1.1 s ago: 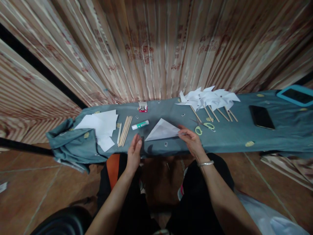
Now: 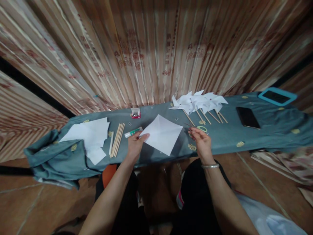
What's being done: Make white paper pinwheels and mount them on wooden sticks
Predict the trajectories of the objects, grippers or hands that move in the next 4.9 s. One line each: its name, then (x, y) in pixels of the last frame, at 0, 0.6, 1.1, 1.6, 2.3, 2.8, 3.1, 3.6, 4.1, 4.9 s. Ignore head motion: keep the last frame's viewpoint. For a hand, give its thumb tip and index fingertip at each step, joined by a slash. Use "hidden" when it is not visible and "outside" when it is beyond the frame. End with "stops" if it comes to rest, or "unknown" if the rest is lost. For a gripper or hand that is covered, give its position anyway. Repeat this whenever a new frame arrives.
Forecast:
creased white paper square: (162, 134) (156, 128) (148, 122) (146, 118) (155, 121) (145, 117) (135, 116) (136, 117) (136, 116) (139, 117)
green-handled scissors: (196, 129) (191, 131) (180, 138) (159, 127) (167, 127) (160, 130) (153, 143) stops
left hand: (150, 135)/(148, 133) (145, 133)/(143, 130) (147, 133)/(146, 130) (147, 128)/(145, 128) (155, 132)/(155, 132) (147, 129)/(145, 127) (142, 124)/(139, 123) (142, 125)/(140, 124) (143, 125)/(141, 124) (145, 126)/(143, 125)
right hand: (192, 131)/(191, 129) (193, 136)/(194, 131) (181, 141)/(182, 137) (159, 130)/(160, 126) (161, 129)/(165, 127) (158, 132)/(159, 130) (150, 149)/(151, 145) (150, 152)/(150, 148) stops

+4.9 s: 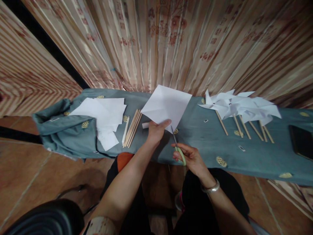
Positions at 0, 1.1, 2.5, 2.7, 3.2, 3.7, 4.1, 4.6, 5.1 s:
creased white paper square: (166, 108) (167, 109) (170, 111) (171, 110) (171, 112) (173, 111) (174, 112) stops
left hand: (172, 120)/(168, 118) (171, 121)/(168, 120) (173, 124)/(170, 124) (173, 124)/(170, 124) (173, 125)/(170, 125) (174, 126)/(171, 126) (174, 127)/(172, 126) stops

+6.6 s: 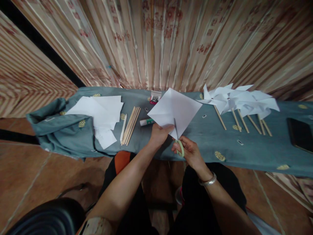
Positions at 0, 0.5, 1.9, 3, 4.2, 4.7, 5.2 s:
creased white paper square: (174, 112) (175, 112) (176, 113) (175, 114) (169, 109) (186, 128) (192, 131)
green-handled scissors: (178, 138) (178, 138) (178, 138) (178, 138) (199, 138) (216, 130) (223, 127)
left hand: (174, 126)/(171, 127) (174, 127)/(171, 127) (175, 128)/(172, 129) (175, 128)/(172, 129) (166, 123)/(166, 119) (170, 133)/(173, 128) (174, 129)/(171, 128)
right hand: (173, 144)/(176, 146) (173, 144)/(174, 145) (172, 144)/(174, 144) (172, 143)/(174, 144) (194, 144)/(192, 138) (205, 135)/(205, 128) (208, 129)/(209, 127)

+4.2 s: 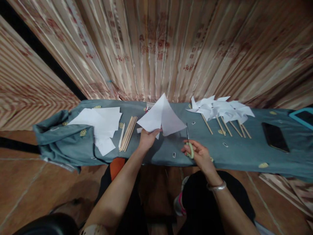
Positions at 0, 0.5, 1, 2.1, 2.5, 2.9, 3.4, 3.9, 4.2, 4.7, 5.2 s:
creased white paper square: (162, 117) (177, 134) (182, 136) (169, 126) (159, 115) (160, 114) stops
green-handled scissors: (189, 142) (201, 134) (206, 132) (193, 128) (178, 147) (176, 148) stops
left hand: (160, 130)/(160, 126) (164, 138)/(167, 134) (167, 135)/(165, 134) (160, 125)/(158, 123) (150, 116)/(146, 113) (151, 116)/(149, 114) (153, 117)/(152, 116) stops
right hand: (184, 147)/(183, 143) (192, 138)/(193, 133) (195, 133)/(197, 132) (185, 130)/(185, 132) (179, 150)/(172, 149) (175, 155)/(169, 152) (175, 155)/(169, 152) stops

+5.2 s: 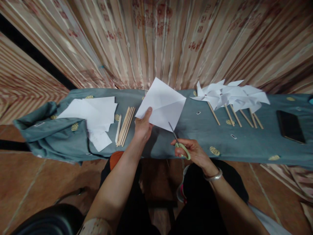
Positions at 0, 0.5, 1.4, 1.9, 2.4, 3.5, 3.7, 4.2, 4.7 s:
creased white paper square: (161, 105) (167, 109) (165, 108) (168, 110) (168, 110) (171, 113) stops
left hand: (152, 107)/(150, 105) (157, 110)/(155, 110) (156, 110)/(154, 109) (160, 111)/(157, 111) (159, 112)/(156, 111) (163, 114)/(160, 112) stops
right hand: (175, 151)/(171, 146) (175, 149)/(171, 144) (174, 149)/(170, 144) (173, 148)/(171, 143) (173, 147)/(173, 144) (175, 144)/(173, 144) (175, 144)/(173, 144) stops

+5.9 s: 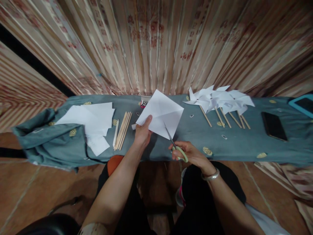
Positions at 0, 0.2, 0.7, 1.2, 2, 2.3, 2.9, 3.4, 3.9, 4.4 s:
creased white paper square: (161, 114) (159, 114) (169, 124) (173, 134) (173, 122) (168, 122) (162, 117) (152, 109) (153, 110) (154, 110)
green-handled scissors: (174, 144) (178, 147) (217, 129) (201, 131) (196, 126) (185, 127) (180, 126) (172, 137) (170, 145) (169, 144)
left hand: (153, 116)/(151, 115) (151, 115)/(149, 114) (161, 122)/(158, 119) (166, 127)/(164, 125) (170, 133)/(172, 130) (174, 134)/(169, 129) (166, 129)/(162, 124) (159, 120)/(153, 116) stops
right hand: (171, 153)/(170, 151) (179, 159)/(177, 157) (203, 132)/(205, 130) (190, 137)/(194, 132) (183, 130)/(188, 127) (176, 132)/(179, 128) (170, 130)/(173, 127) (166, 139)/(165, 139) (165, 148)/(165, 151) (164, 149)/(165, 150)

